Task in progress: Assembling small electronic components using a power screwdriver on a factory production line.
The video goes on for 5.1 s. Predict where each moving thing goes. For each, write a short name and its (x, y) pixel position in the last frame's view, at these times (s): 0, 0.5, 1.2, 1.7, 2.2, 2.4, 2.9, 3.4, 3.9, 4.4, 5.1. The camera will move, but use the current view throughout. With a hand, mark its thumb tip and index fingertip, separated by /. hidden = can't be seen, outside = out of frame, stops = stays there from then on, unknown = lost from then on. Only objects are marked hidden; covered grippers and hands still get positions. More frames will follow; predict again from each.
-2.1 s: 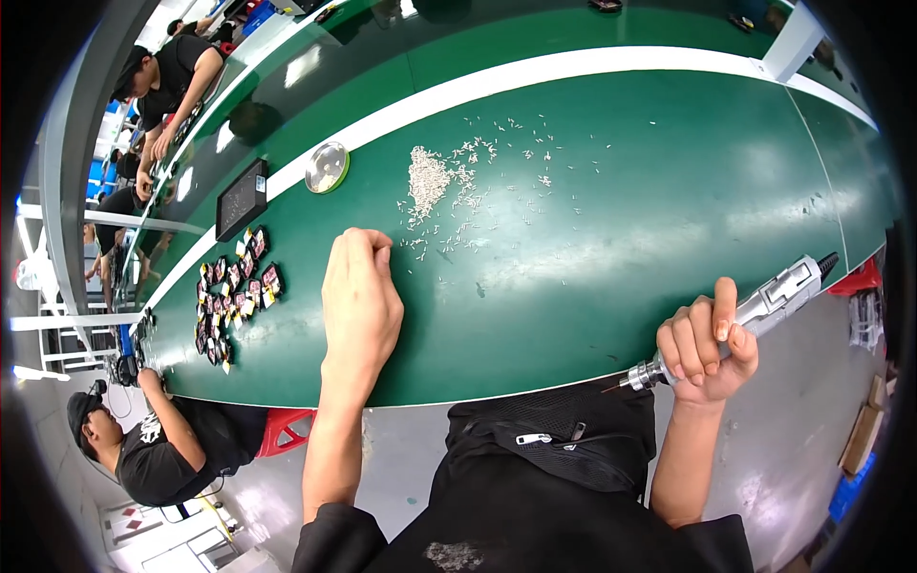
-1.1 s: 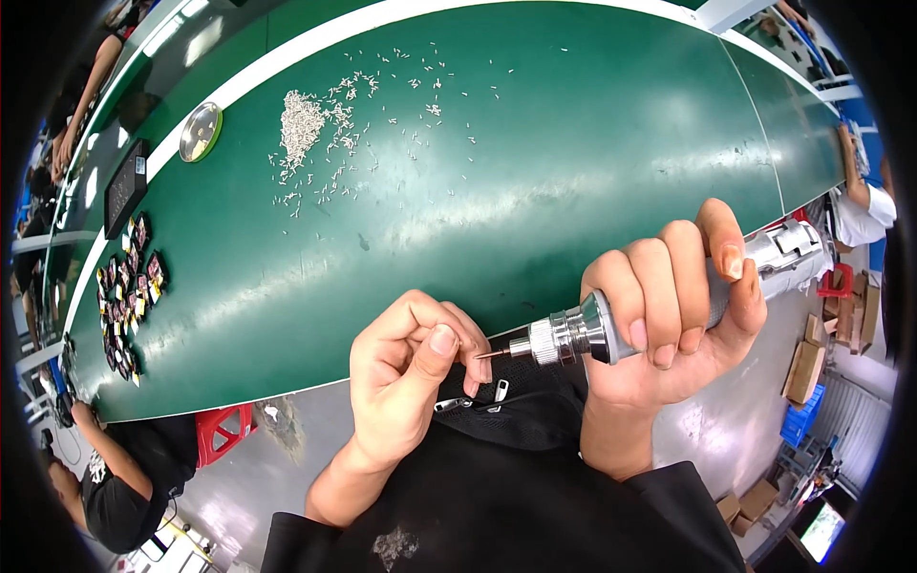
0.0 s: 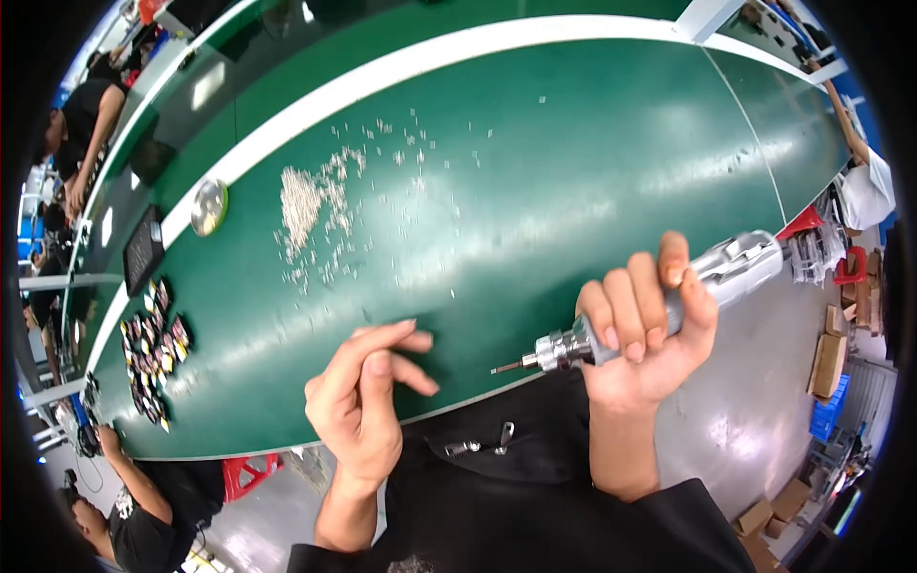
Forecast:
silver electric screwdriver: (662, 305) (658, 276) (663, 285) (656, 287) (620, 362) (599, 380) (562, 392) (566, 382) (602, 345) (583, 335) (615, 397)
black module with red circuit board: hidden outside (407, 12) (435, 251) (446, 352) (447, 355) (486, 360) (487, 358) (487, 366) (489, 363) (476, 377)
tiny silver screw: (494, 371) (514, 349) (525, 362) (533, 371) (483, 457) (467, 474) (470, 442) (472, 405) (475, 362) hidden hidden
left hand: (385, 351)/(403, 323) (392, 68)/(386, 14) (407, 19)/outside (402, 293)/(431, 225) (427, 371)/(434, 330) (426, 365)/(434, 332) (459, 390)/(473, 352) (458, 382)/(464, 352) (445, 400)/(465, 362) (449, 393)/(469, 362) (446, 404)/(460, 368)
right hand: (693, 268)/(675, 277) (652, 262)/(639, 271) (643, 287)/(632, 292) (671, 275)/(653, 285) (637, 353)/(623, 364) (603, 384)/(590, 391) (506, 400)/(503, 399) (526, 398)/(521, 397) (654, 330)/(617, 336) (616, 322)/(599, 332) (595, 490)/(590, 449)

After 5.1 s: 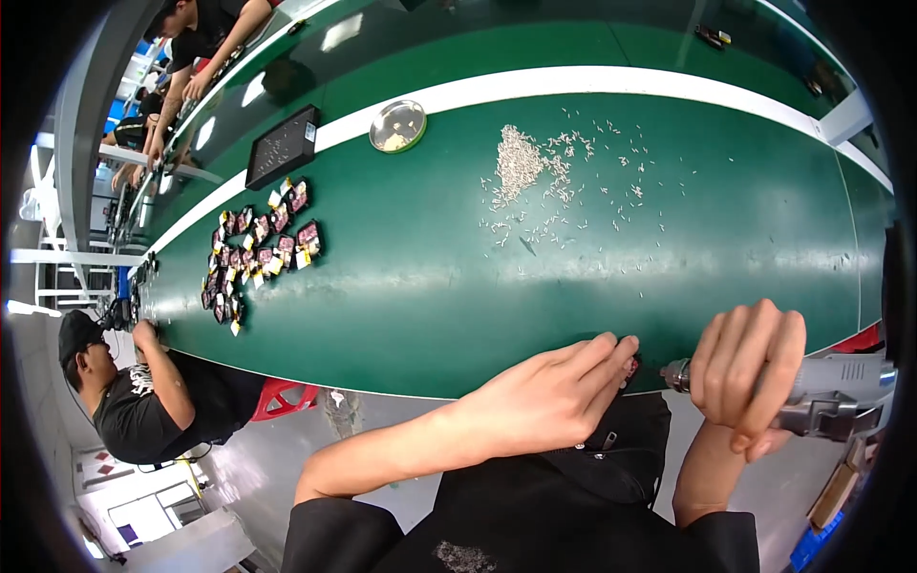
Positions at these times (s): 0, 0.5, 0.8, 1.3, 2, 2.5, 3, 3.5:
silver electric screwdriver: (781, 390) (779, 339) (764, 342) (761, 340) (762, 343) (760, 344) (768, 374) (774, 392)
black module with red circuit board: (630, 368) (316, 212) stops
tiny silver screw: hidden hidden hidden hidden hidden (517, 269) (614, 382) (630, 398)
left hand: (585, 388)/(614, 356) (354, 251)/(343, 206) (474, 268)/(478, 249) (466, 254)/(472, 244) (456, 236)/(457, 229) (507, 273)/(497, 265) (610, 382)/(612, 371) (626, 398)/(630, 386)
right hand: (753, 465)/(748, 435) (774, 361)/(765, 360) (763, 352)/(755, 353) (765, 344)/(756, 348) (768, 340)/(757, 344) (770, 339)/(760, 346) (814, 354)/(802, 354) (828, 374)/(815, 370)

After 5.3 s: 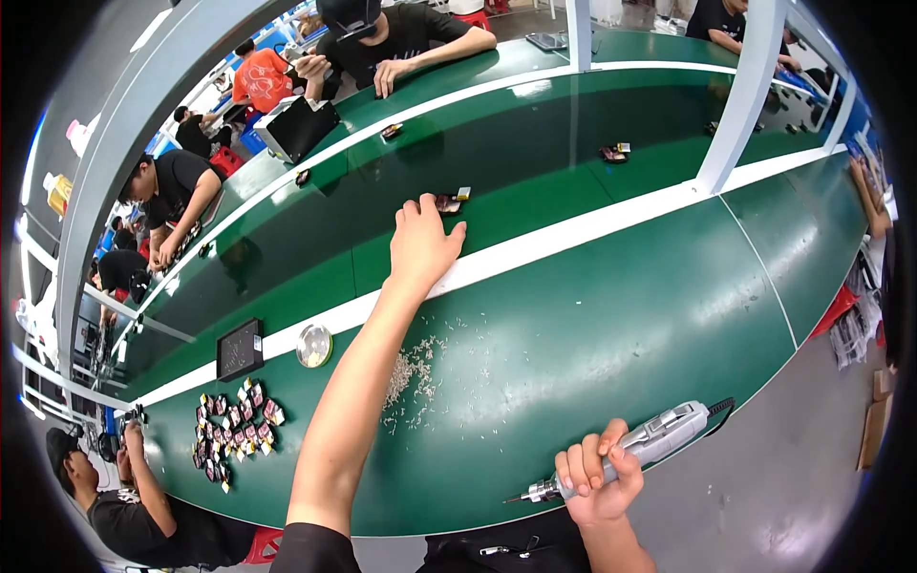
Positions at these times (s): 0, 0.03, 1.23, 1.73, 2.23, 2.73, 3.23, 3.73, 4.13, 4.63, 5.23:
silver electric screwdriver: (623, 453) (627, 453) (591, 508) (553, 530) (565, 523) (590, 506) (571, 488) (547, 506) (564, 529) (628, 473) (623, 466)
black module with red circuit board: (449, 203) (449, 203) (490, 487) (501, 489) (516, 498) (520, 503) (519, 503) (517, 499) (521, 506) (272, 434) (272, 434)
tiny silver screw: (506, 501) (508, 501) (485, 557) (456, 572) (482, 544) (509, 509) hidden hidden hidden hidden hidden
left hand: (461, 231)/(437, 204) (462, 226)/(437, 200) (474, 502)/(487, 477) (485, 496)/(493, 482) (490, 520)/(503, 494) (484, 530)/(499, 498) (487, 529)/(500, 497) (491, 518)/(504, 494) (494, 523)/(505, 497) (274, 439)/(243, 417) (459, 448)/(460, 430)
right hand: (622, 446)/(615, 449) (620, 448)/(613, 450) (594, 504)/(585, 511) (528, 539)/(523, 540) (528, 530)/(521, 529) (614, 503)/(597, 503) (591, 479)/(576, 483) (520, 512)/(541, 503) (523, 553)/(538, 537) (624, 475)/(622, 473) (624, 463)/(614, 469)

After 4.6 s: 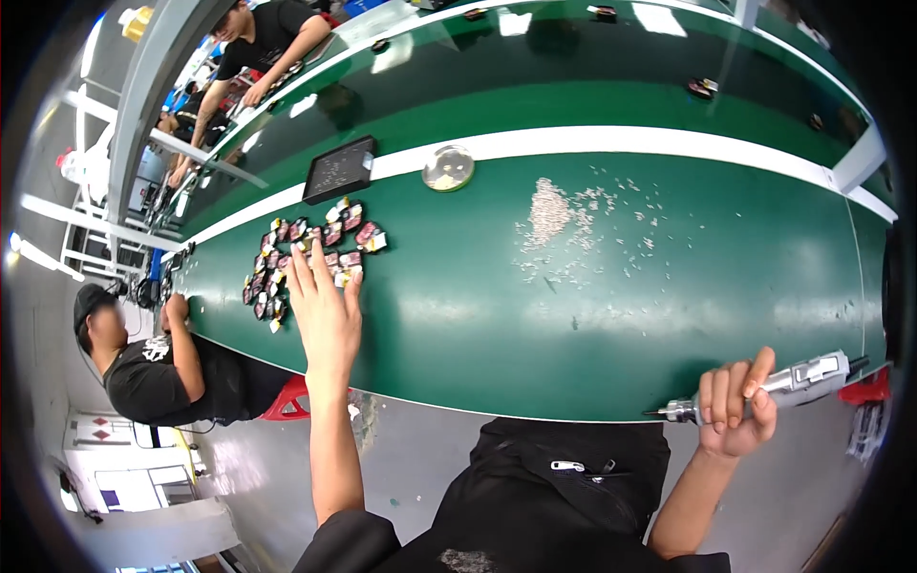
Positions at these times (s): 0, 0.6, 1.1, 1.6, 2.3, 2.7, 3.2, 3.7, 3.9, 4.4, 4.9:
silver electric screwdriver: (762, 391) (751, 386) (753, 389) (768, 409) (766, 416) (772, 394) (742, 379) (744, 384) (741, 377) (723, 411) (682, 431)
black module with red circuit board: (702, 87) (702, 87) (702, 87) (702, 87) (702, 87) (702, 87) (702, 87) (644, 73) (683, 118) (643, 357) (653, 383)
tiny silver screw: hidden hidden hidden (634, 414) (647, 417) (659, 394) (626, 395) (637, 403) (642, 402) (612, 448) (626, 428)
left hand: (350, 275)/(318, 241) (586, 319)/(597, 297) (586, 318)/(597, 314) (632, 402)/(629, 414) (642, 411)/(634, 417) (632, 346)/(631, 331) (611, 104)/(594, 86) (609, 87)/(618, 64) (616, 144)/(645, 121) (583, 384)/(614, 347) (600, 399)/(621, 377)
right hand: (761, 390)/(753, 391) (752, 382)/(743, 385) (753, 384)/(740, 389) (810, 407)/(798, 404) (808, 408)/(799, 401) (804, 378)/(793, 375) (738, 374)/(726, 373) (729, 383)/(724, 382) (735, 379)/(725, 380) (722, 417)/(715, 419) (650, 436)/(644, 433)

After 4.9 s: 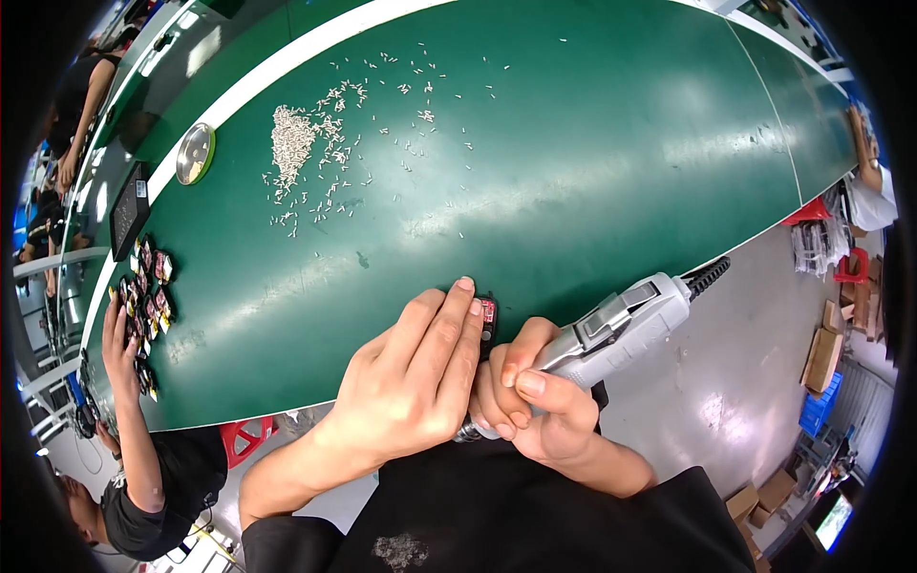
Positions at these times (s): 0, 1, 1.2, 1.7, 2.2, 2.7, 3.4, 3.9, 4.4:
silver electric screwdriver: (576, 355) (650, 295) (633, 282) (606, 285) (617, 366) (691, 244) (658, 261) (662, 266) (669, 287)
black module with red circuit board: (487, 317) (494, 328) (497, 327) (500, 328) (485, 321) (127, 373) stops
tiny silver screw: (475, 389) (480, 323) hidden hidden hidden hidden hidden hidden hidden
left hand: (450, 339)/(462, 305) (449, 372)/(464, 319) (447, 372)/(466, 322) (454, 366)/(466, 320) (454, 366)/(469, 320) (186, 369)/(156, 361) (291, 250)/(287, 238) (279, 268)/(279, 272) (402, 321)/(414, 304)
right hand: (527, 375)/(518, 374) (712, 279)/(669, 281) (688, 258)/(647, 262) (597, 303)/(594, 289) (510, 464)/(541, 407) (695, 285)/(680, 276) (665, 257)/(652, 264) (669, 257)/(655, 265) (704, 265)/(685, 276)

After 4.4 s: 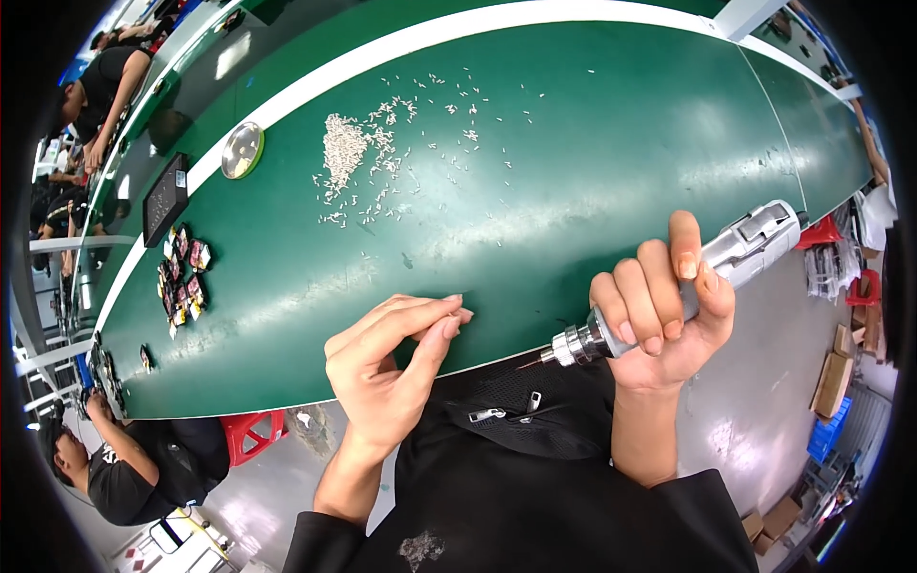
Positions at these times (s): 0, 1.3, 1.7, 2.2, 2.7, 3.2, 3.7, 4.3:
silver electric screwdriver: (678, 286) (684, 297) (691, 262) (671, 251) (683, 249) (686, 250) (635, 317) (586, 353)
black module with red circuit board: outside outside outside outside outside (474, 281) (475, 316) (515, 316)
tiny silver screw: (460, 317) (535, 349) (534, 316) (521, 312) (529, 318) (537, 325) (487, 401) hidden
left hand: (439, 317)/(452, 301) (530, 352)/(533, 344) (420, 203)/(426, 227) outside outside (429, 302)/(474, 238) (448, 340)/(463, 294) (481, 345)/(494, 306)
right hand: (708, 267)/(692, 276) (742, 266)/(725, 266) (699, 238)/(687, 242) (661, 247)/(652, 246) (662, 239)/(648, 242) (682, 235)/(671, 239) (636, 302)/(623, 307) (533, 359)/(525, 356)

